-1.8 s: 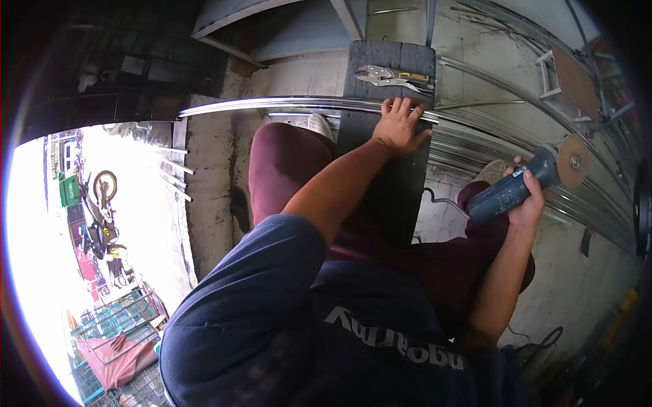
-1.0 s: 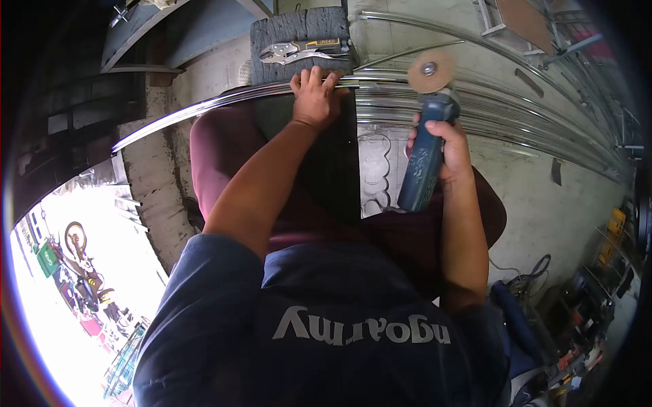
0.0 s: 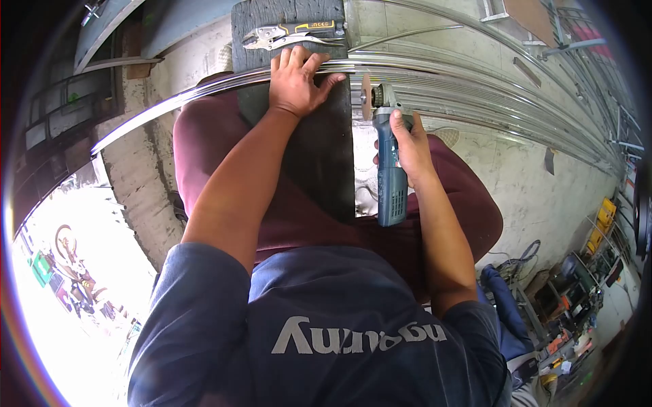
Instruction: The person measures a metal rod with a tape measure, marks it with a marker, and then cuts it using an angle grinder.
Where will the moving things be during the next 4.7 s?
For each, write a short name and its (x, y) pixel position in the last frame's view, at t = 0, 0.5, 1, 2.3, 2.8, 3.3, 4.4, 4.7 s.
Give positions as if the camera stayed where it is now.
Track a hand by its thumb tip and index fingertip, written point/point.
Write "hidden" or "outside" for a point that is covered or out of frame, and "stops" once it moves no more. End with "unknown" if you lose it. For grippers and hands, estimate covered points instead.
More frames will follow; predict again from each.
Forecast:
blue angle grinder: (389, 151) (393, 148) (391, 150) (385, 139) (386, 139) (387, 137) (393, 140) (392, 138)
right hand: (392, 110)/(391, 120) (393, 105)/(393, 112) (390, 111)/(393, 116) (380, 98)/(384, 104) (379, 98)/(385, 105) (380, 96)/(385, 101) (389, 98)/(391, 102) (389, 95)/(392, 99)

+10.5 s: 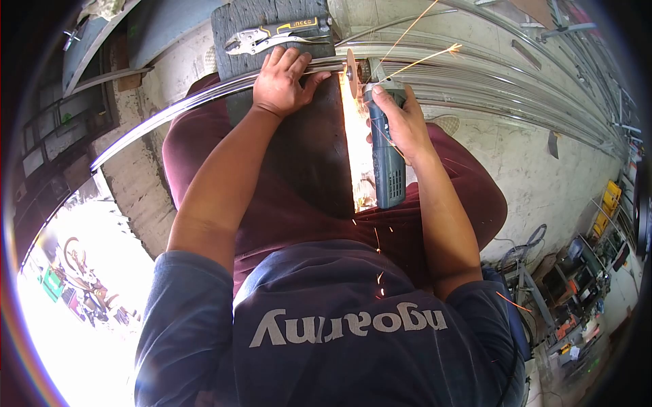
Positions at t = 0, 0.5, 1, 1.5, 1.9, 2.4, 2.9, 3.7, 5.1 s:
blue angle grinder: (385, 133) (384, 133) (384, 132) (385, 131) (383, 126) (416, 122) (410, 139) (391, 124) (461, 118)
shiny metal rod: (212, 97) (210, 96) (209, 97) (211, 96) (211, 96) (207, 97) (201, 115) (205, 117) (206, 110)
shiny metal rod: (212, 91) (209, 90) (208, 91) (211, 90) (210, 91) (206, 93) (198, 122) (197, 104) (56, 87)
left hand: (326, 74)/(310, 57) (325, 74)/(309, 57) (323, 74)/(310, 56) (325, 74)/(309, 57) (324, 75)/(310, 57) (318, 74)/(309, 53) (316, 129)/(300, 87) (322, 91)/(291, 47) unknown
right hand: (374, 88)/(380, 93) (373, 88)/(380, 93) (372, 88)/(379, 90) (371, 85)/(380, 90) (369, 81)/(379, 87) (399, 102)/(413, 82) (392, 125)/(413, 90) (368, 109)/(399, 72) (464, 91)/(482, 84)

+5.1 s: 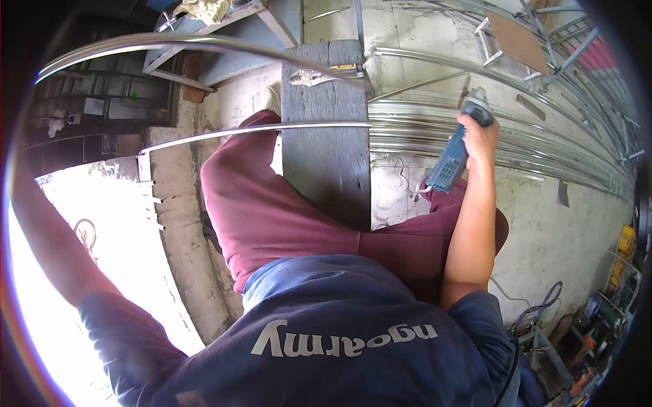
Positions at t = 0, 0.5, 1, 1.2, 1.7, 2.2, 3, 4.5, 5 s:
blue angle grinder: (459, 142) (506, 176) (482, 163) (460, 161) (427, 164) (418, 156) (445, 152) (450, 157) (445, 165)
shiny metal rod: (173, 40) (313, 103) (317, 107) (283, 115) (283, 115) (283, 107) (288, 101) (162, 248) (142, 222)
left hand: (52, 81)/(65, 72) (243, 84)/(227, 84) (383, 112)/(376, 104) (363, 115)/(367, 97) (360, 118)/(369, 97) (360, 99)/(368, 79) (366, 102)/(369, 90) (173, 259)/(175, 258) (155, 238)/(153, 230)
right hand: (458, 116)/(475, 114) (520, 152)/(522, 153) (486, 138)/(499, 139) (456, 139)/(473, 131) (418, 149)/(443, 124) (409, 141)/(437, 121) (453, 123)/(449, 122) (463, 133)/(451, 139) (459, 140)/(449, 145)

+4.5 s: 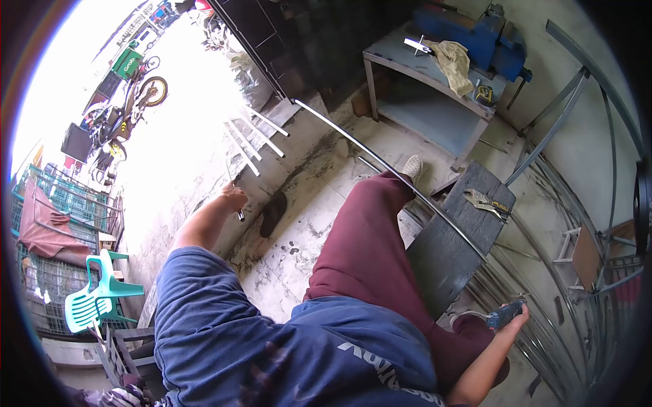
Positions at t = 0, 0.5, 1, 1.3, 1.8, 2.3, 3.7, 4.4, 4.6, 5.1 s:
blue angle grinder: (507, 312) (501, 315) (500, 307) (501, 312) (503, 318) (506, 319) (508, 313) (507, 303) (501, 302) (493, 298)
shiny metal rod: (399, 176) (399, 176) (399, 176) (399, 176) (399, 176) (399, 176) (399, 176) (403, 191) (404, 194) (416, 189)
shiny metal rod: (233, 185) (240, 149) stops
left hand: (238, 205)/(239, 206) (244, 174)/(246, 165) (100, 304)/(65, 288) (97, 337)/(53, 333) unknown
right hand: (526, 302)/(516, 302) (521, 305)/(513, 304) (521, 298)/(513, 299) (524, 304)/(515, 305) (526, 311)/(517, 311) (528, 313)/(519, 312) (531, 304)/(524, 303) (527, 286)/(519, 288) (524, 288)/(510, 288) (519, 278)/(506, 280)

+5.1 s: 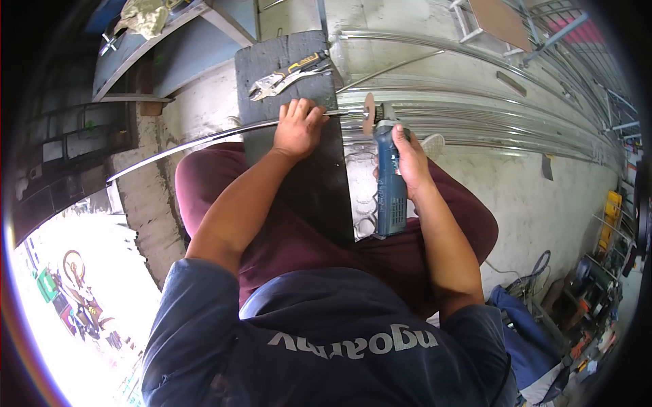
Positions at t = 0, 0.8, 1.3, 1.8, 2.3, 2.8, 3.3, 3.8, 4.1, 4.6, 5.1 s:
blue angle grinder: (388, 169) (389, 169) (383, 150) (308, 173) (310, 160) (315, 161) stops
shiny metal rod: (224, 134) (215, 134) (252, 133) (252, 133) (252, 133) (252, 133) (252, 133) (252, 133) (252, 133) (252, 133) hidden
long steel rod: hidden hidden hidden hidden hidden hidden hidden (415, 114) (411, 111) (484, 113) (518, 196)
left hand: (325, 119)/(324, 109) (310, 122)/(311, 110) (238, 110)/(224, 97) (168, 26)/(153, 21) (188, 2)/(184, 1) outside (308, 21)/(315, 7) (329, 38)/(322, 33) (328, 39)/(321, 34) (337, 40)/(330, 24) (415, 161)/(404, 167)
right hand: (399, 123)/(388, 133) (391, 128)/(382, 142) (387, 125)/(371, 126) (311, 193)/(314, 159) (319, 163)/(308, 142) (314, 175)/(315, 151) (402, 114)/(406, 123) (369, 109)/(367, 107) (369, 117)/(371, 113) (425, 112)/(425, 103) (373, 202)/(375, 187)

